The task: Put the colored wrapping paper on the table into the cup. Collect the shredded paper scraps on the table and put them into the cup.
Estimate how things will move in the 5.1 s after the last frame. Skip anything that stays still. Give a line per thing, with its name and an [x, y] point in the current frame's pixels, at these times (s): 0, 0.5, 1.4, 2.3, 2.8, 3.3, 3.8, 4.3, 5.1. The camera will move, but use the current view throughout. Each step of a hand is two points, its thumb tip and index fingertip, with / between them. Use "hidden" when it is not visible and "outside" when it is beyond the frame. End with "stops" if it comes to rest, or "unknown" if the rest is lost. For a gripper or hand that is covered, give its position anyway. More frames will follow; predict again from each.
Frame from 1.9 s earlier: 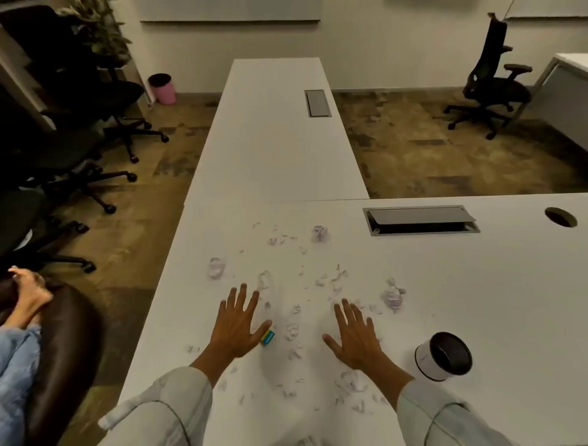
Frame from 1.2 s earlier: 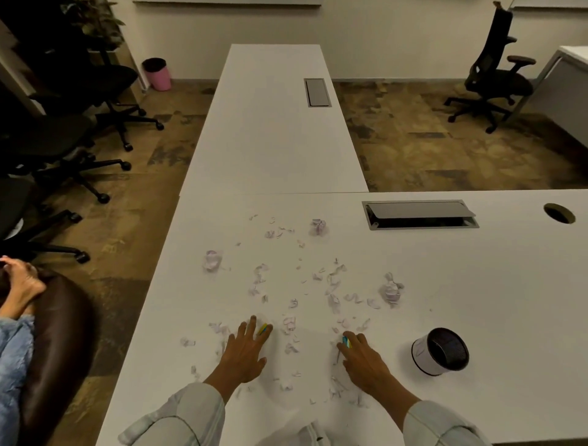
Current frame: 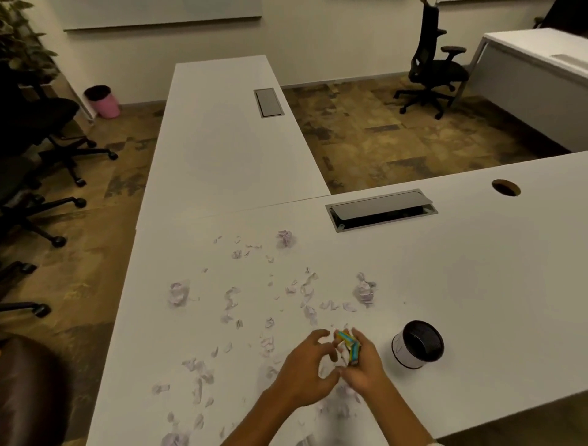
green and yellow wrapper: [345, 340] [415, 316] hidden hidden hidden hidden hidden hidden hidden
teal wrapper: [355, 352] [374, 340] [408, 318] [404, 321] [404, 321] [404, 321] [404, 321] hidden hidden
small crumpled paper ball: [175, 440] [175, 440] hidden [222, 426] [256, 412] [283, 372] [377, 340] [434, 349] hidden
left hand: [342, 370]/[336, 358] [290, 369]/[283, 361] [227, 427]/[191, 391] [230, 435]/[225, 411] [269, 415]/[261, 397] [294, 380]/[284, 359] [384, 350]/[369, 331] [436, 350]/[405, 312] [301, 387]/[272, 360]
right hand: [348, 331]/[338, 333] [443, 298]/[429, 305] [399, 316]/[412, 311] [311, 413]/[347, 371] [307, 411]/[296, 400] [389, 344]/[390, 335] [444, 348]/[449, 331] [457, 368]/[463, 357] [394, 327]/[407, 312]

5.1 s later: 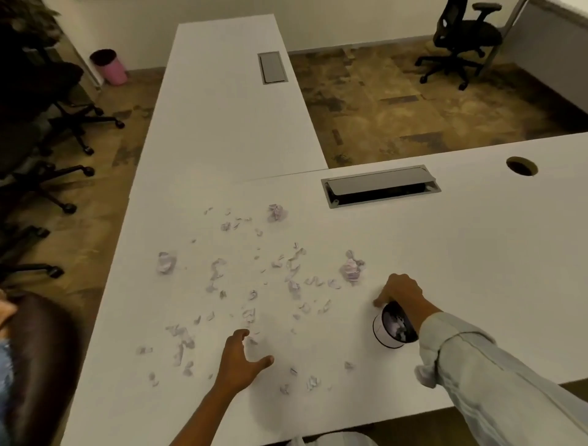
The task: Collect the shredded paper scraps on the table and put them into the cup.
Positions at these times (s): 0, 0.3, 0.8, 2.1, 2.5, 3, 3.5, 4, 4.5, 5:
teal wrapper: hidden [385, 293] [398, 328] hidden hidden hidden hidden hidden hidden hidden
large crumpled paper ball: [351, 269] [351, 269] [351, 269] [351, 269] [351, 269] [351, 269] [351, 269] [351, 274] [350, 279] [350, 284]
left hand: [273, 358]/[248, 331] [264, 364]/[240, 340] [270, 365]/[249, 341] [245, 381]/[249, 381] [282, 343]/[287, 342] [402, 319]/[400, 302] [301, 313]/[284, 287] [208, 340]/[178, 308] [195, 337]/[203, 330] [270, 305]/[277, 303]
right hand: [376, 306]/[392, 292] [384, 291]/[388, 288] [396, 311]/[411, 298] [279, 378]/[278, 377] [357, 330]/[359, 328] [426, 312]/[426, 305] [363, 278]/[369, 266] [307, 267]/[327, 253] [302, 293]/[295, 295] [336, 281]/[335, 279]

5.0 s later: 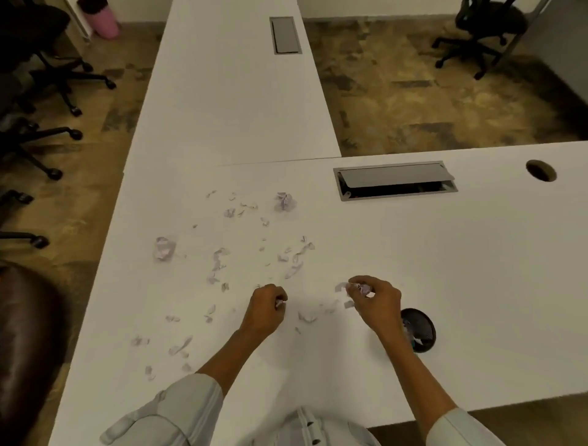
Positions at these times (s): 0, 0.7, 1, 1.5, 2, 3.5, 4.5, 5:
large crumpled paper ball: [365, 290] [416, 332] hidden hidden hidden hidden hidden hidden
left hand: [278, 304]/[284, 302] [403, 337]/[392, 299] [323, 334]/[306, 295] [199, 360]/[159, 322] [204, 360]/[187, 308] [335, 327]/[341, 326] [359, 349]/[353, 338] [406, 367]/[376, 328]
right hand: [351, 286]/[350, 284] [433, 315]/[435, 305] [372, 314]/[374, 302] [297, 320]/[323, 301] [234, 330]/[258, 292] [382, 326]/[381, 319] [405, 283]/[408, 280] [414, 291]/[409, 289]

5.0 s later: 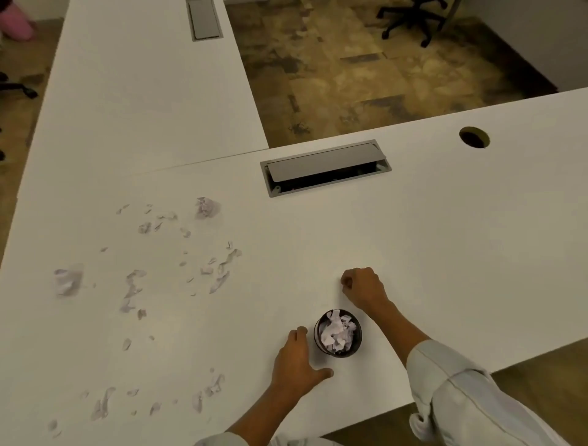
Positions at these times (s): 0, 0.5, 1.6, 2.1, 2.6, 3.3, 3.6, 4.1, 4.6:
left hand: [337, 372]/[308, 332] [313, 343]/[311, 345] [295, 336]/[290, 314] [157, 401]/[130, 381] [99, 426]/[57, 406] [88, 443]/[37, 414] [120, 432]/[101, 387] [116, 421]/[123, 377] outside/[136, 441]
right hand: [347, 286]/[344, 283] [344, 293]/[346, 282] [354, 314]/[358, 315] [256, 416]/[281, 390] [199, 408]/[212, 383] outside/[231, 416] [161, 412]/[175, 378] [153, 411]/[147, 368] [179, 445]/[171, 433]

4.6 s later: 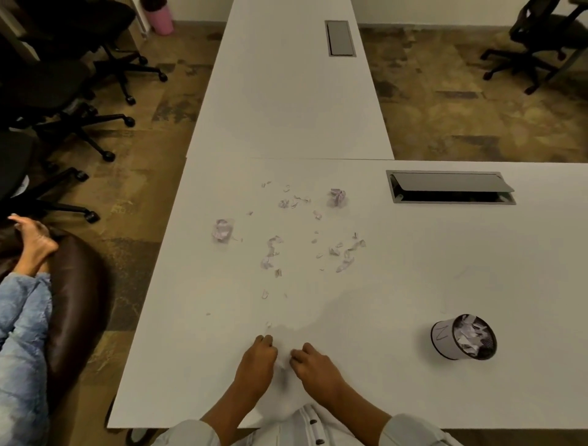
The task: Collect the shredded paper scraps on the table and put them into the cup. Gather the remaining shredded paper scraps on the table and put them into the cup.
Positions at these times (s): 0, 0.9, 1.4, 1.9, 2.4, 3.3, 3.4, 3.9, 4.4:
shredded paper scraps: [307, 248] [307, 248] [307, 248] [307, 248] [307, 248] [307, 248] [307, 248] [307, 248] [280, 208]
left hand: [278, 383]/[279, 374] [481, 327]/[479, 326] [383, 314]/[393, 309] [275, 350]/[249, 317] [262, 364]/[254, 344] [270, 314]/[227, 287] [289, 312]/[250, 280] [246, 212]/[217, 192] [282, 207]/[279, 182]
right hand: [304, 392]/[299, 378] [499, 334]/[489, 321] [494, 330]/[491, 319] [378, 343]/[379, 329] [298, 369]/[305, 354] [341, 252]/[360, 241] [323, 253]/[341, 240] [319, 181]/[338, 174] [280, 200]/[285, 185]

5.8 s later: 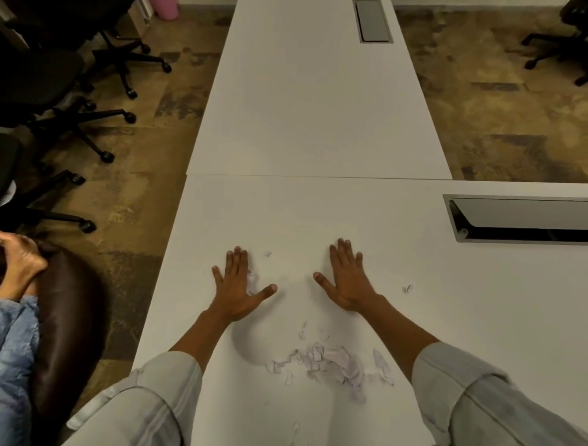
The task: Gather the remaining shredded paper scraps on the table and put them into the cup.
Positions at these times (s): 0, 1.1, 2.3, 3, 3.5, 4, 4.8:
shredded paper scraps: [326, 363] [311, 367] [322, 400] [329, 400] [332, 412] [490, 440] outside
left hand: [275, 287]/[243, 249] [329, 390]/[310, 326] outside/[286, 382] outside/[309, 392] [315, 437]/[321, 419] outside outside
right hand: [317, 273]/[335, 245] [317, 363]/[314, 321] [356, 410]/[353, 363] [353, 389]/[357, 348] outside/[361, 414] outside outside

